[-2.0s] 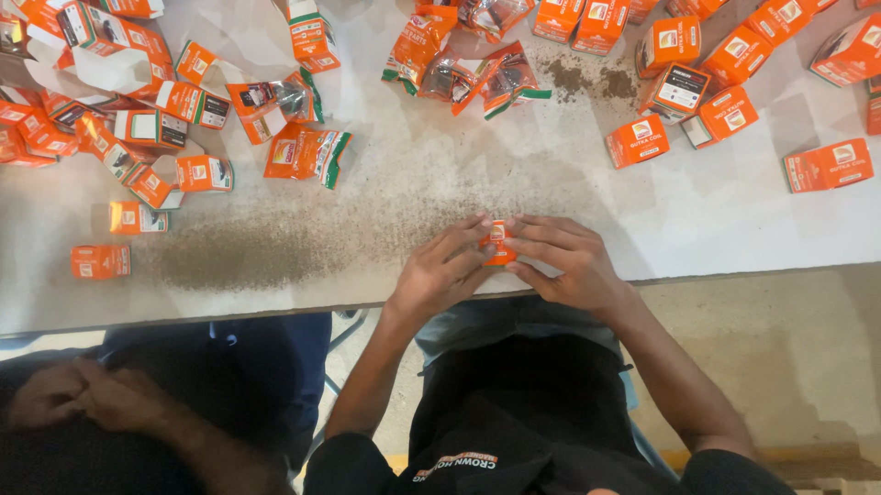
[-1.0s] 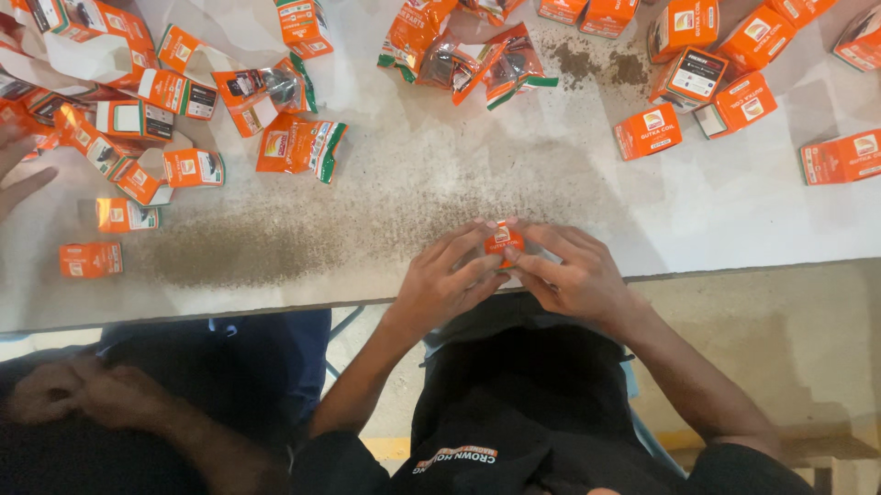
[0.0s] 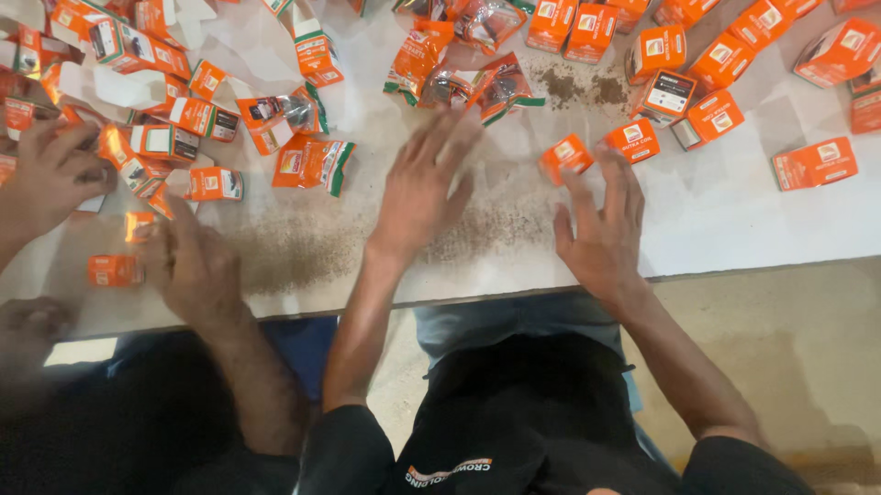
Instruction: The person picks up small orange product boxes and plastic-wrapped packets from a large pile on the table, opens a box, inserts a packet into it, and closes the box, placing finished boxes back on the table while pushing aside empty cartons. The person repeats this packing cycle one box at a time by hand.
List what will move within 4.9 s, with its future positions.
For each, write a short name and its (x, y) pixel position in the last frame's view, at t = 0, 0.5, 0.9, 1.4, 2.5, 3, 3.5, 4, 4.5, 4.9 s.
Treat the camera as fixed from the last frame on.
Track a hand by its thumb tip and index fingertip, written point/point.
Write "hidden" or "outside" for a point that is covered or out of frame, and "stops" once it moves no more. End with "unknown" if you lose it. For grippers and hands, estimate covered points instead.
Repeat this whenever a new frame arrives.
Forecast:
small orange box: (566, 159) (590, 111) stops
small orange box: (317, 58) (317, 58) (319, 42) (531, 233) (529, 244) (536, 241) (533, 238) (539, 230) (534, 224) (534, 220)
orange and clear plastic packet: (452, 88) (508, 190) (529, 222) (598, 220) (532, 249) (539, 247) (536, 235) (535, 236) (533, 229) hidden
left hand: (461, 181)/(471, 139) (462, 217)/(471, 197) (355, 54)/(306, 9) (535, 263)/(510, 216) (541, 276)/(519, 231) (535, 271)/(527, 226) (534, 273)/(520, 210) (532, 264)/(510, 219) (520, 237)/(514, 218) (530, 250)/(525, 229)
right hand: (563, 209)/(568, 172) (512, 210)/(505, 180) (547, 205)/(540, 223) (579, 244)/(596, 218) (553, 258)/(546, 229) (535, 273)/(533, 239) (529, 257)/(530, 248) (515, 284)/(543, 224) (534, 270)/(563, 218) (541, 253)/(532, 224)

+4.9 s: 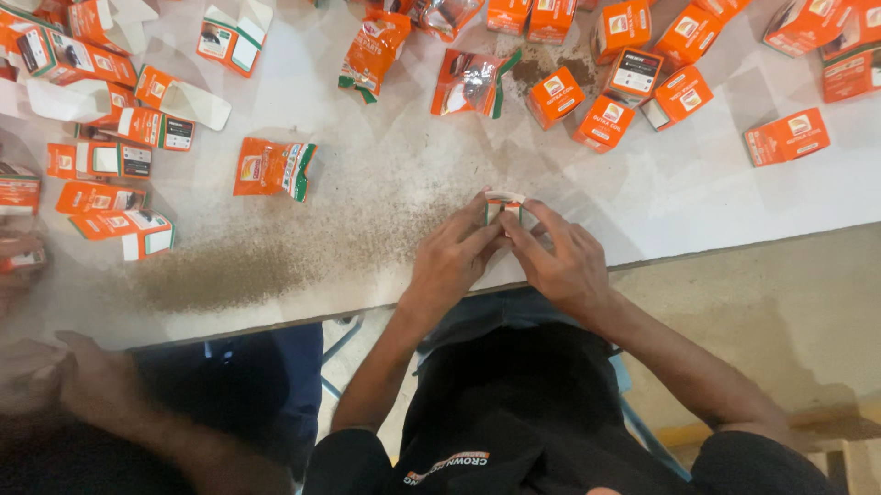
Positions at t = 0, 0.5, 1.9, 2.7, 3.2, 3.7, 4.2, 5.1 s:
small orange box: (504, 213) (505, 213) (493, 212) (495, 225) (494, 232) (515, 209) outside outside
small orange box: (231, 41) (231, 41) (231, 41) (231, 41) (231, 41) (231, 41) (231, 41) (265, 29)
orange and clear plastic packet: (471, 84) (471, 84) (471, 84) (471, 84) (471, 84) (471, 84) (464, 106) (527, 211)
left hand: (507, 241)/(500, 220) (502, 240)/(498, 211) (496, 233)/(490, 223) (489, 249)/(489, 237) (490, 256)/(491, 252) (486, 246)/(492, 221) (457, 121)/(461, 86) (302, 56)/(285, 46)
right hand: (518, 243)/(506, 214) (511, 241)/(508, 200) (511, 227)/(506, 217) (513, 243)/(507, 230) (516, 257)/(509, 250) (519, 232)/(513, 219) (635, 32)/(650, 14) (531, 215)/(518, 215)

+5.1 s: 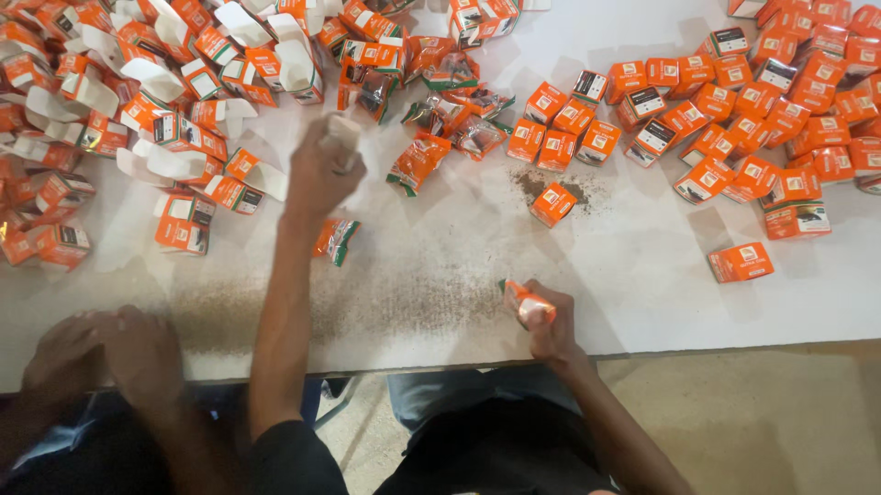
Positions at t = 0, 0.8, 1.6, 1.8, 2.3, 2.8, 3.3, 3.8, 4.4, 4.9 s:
small orange box: (340, 140) (496, 287) (504, 256) (481, 213) (468, 199) (474, 189) (480, 189) (473, 190) (468, 204) (465, 200)
orange and clear plastic packet: (529, 302) (508, 279) (508, 254) (485, 211) (468, 201) (473, 197) (479, 194) hidden hidden hidden
left hand: (360, 160)/(348, 151) (519, 305)/(497, 242) (514, 275)/(515, 215) (497, 234)/(490, 172) (486, 228)/(474, 167) (487, 229)/(478, 166) (481, 207)/(467, 179) (466, 217)/(469, 201) (470, 225)/(470, 205) (469, 225)/(464, 214)
right hand: (531, 307)/(520, 306) (514, 285)/(522, 276) (515, 262)/(519, 244) (492, 221)/(493, 191) (479, 216)/(479, 198) (476, 214)/(473, 204) (485, 219)/(508, 175) (480, 220)/(473, 195) (483, 216)/(481, 201) (480, 220)/(478, 209)

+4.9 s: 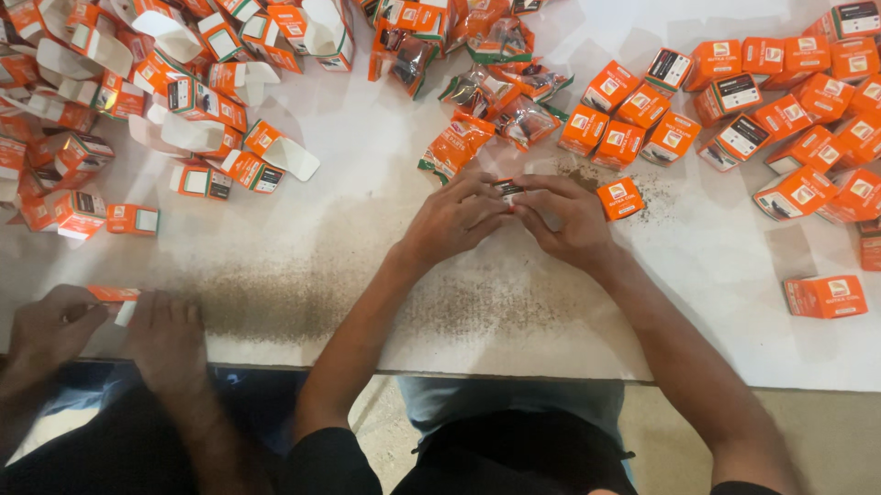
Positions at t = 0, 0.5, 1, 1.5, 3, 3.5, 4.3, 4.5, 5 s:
small orange box: (505, 193) (587, 164) (614, 173) stops
small orange box: hidden hidden (371, 110) (422, 134) (524, 209) (525, 195) (512, 175) (512, 180) (511, 194)
orange and clear plastic packet: (456, 146) (464, 137) (491, 260) (563, 179) (520, 216) hidden hidden hidden hidden
left hand: (505, 219)/(501, 206) (474, 173)/(475, 137) (399, 94)/(389, 76) (450, 127)/(448, 106) (539, 225)/(537, 140) (531, 219)/(512, 156) (498, 199)/(508, 174) (498, 204)/(511, 176) (505, 209)/(498, 192)
right hand: (518, 213)/(517, 201) (567, 168)/(571, 139) (491, 260)/(491, 239) (581, 143)/(538, 164) (536, 196)/(536, 185) (513, 230)/(524, 187) (512, 209)/(512, 186) (513, 214)/(514, 182) (528, 213)/(534, 204)

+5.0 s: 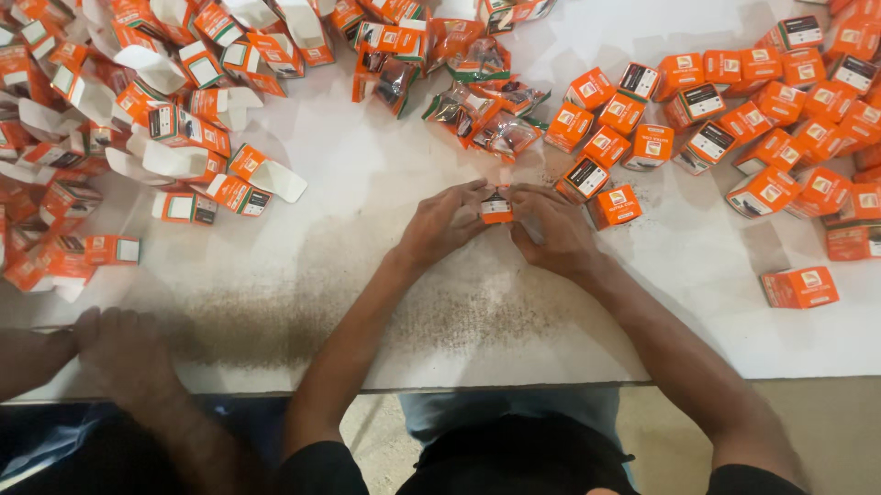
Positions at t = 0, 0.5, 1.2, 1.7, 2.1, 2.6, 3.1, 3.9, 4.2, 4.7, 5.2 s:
small orange box: (496, 206) (491, 206) (496, 205) (497, 205) (496, 212) (582, 163) (586, 155) stops
small orange box: hidden hidden hidden hidden hidden hidden hidden hidden outside (412, 95) (538, 266)
orange and clear plastic packet: (507, 136) (507, 136) (507, 136) (507, 136) (507, 136) (507, 136) (529, 84) (496, 198) (506, 195) (526, 180) (597, 311)
orange and clear plastic packet: (460, 111) (460, 111) (460, 111) (460, 111) (460, 111) (479, 111) (455, 87) (402, 219) stops
left hand: (490, 221)/(482, 204) (486, 225)/(491, 206) (485, 215)/(486, 205) (486, 218)/(487, 208) (493, 239)/(493, 228) (483, 144)/(481, 74) (540, 108)/(523, 51) (402, 47)/outside (400, 46)/outside (444, 109)/(415, 57) (546, 298)/(538, 239)
right hand: (513, 223)/(518, 215) (503, 221)/(505, 206) (498, 227)/(501, 192) (508, 212)/(501, 197) (511, 247)/(504, 228) (555, 197)/(546, 166) (502, 225)/(500, 188) (493, 210)/(506, 182) (495, 205)/(508, 178) (511, 185)/(518, 155) (607, 285)/(592, 283)

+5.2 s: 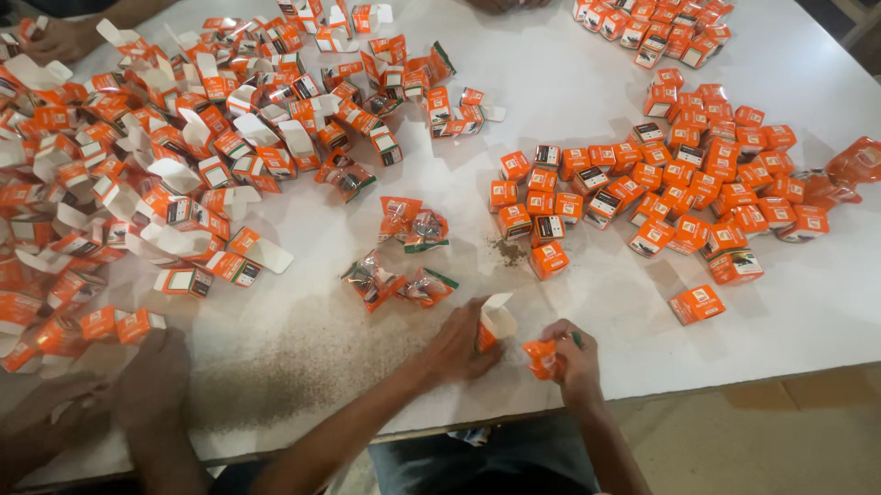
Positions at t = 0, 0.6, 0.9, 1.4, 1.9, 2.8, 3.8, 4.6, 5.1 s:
small orange box: (494, 323) (503, 316) (504, 332) (505, 329) (492, 331) (475, 285) (474, 294) (483, 285) (541, 269)
orange and clear plastic packet: (548, 356) (501, 317) (500, 330) (499, 330) (493, 329) hidden hidden hidden hidden
left hand: (503, 350)/(492, 300) (508, 345)/(496, 296) (503, 363)/(499, 319) (506, 365)/(493, 316) (501, 358)/(490, 305) (475, 312)/(477, 291) (478, 312)/(476, 302) (478, 312)/(481, 294) (436, 261)/(428, 226)
right hand: (557, 338)/(545, 338) (523, 341)/(508, 298) (503, 342)/(513, 331) (501, 354)/(501, 328) (505, 341)/(502, 335) (488, 315)/(480, 291) (490, 302)/(484, 292) (488, 311)/(485, 298) (460, 305)/(453, 265)

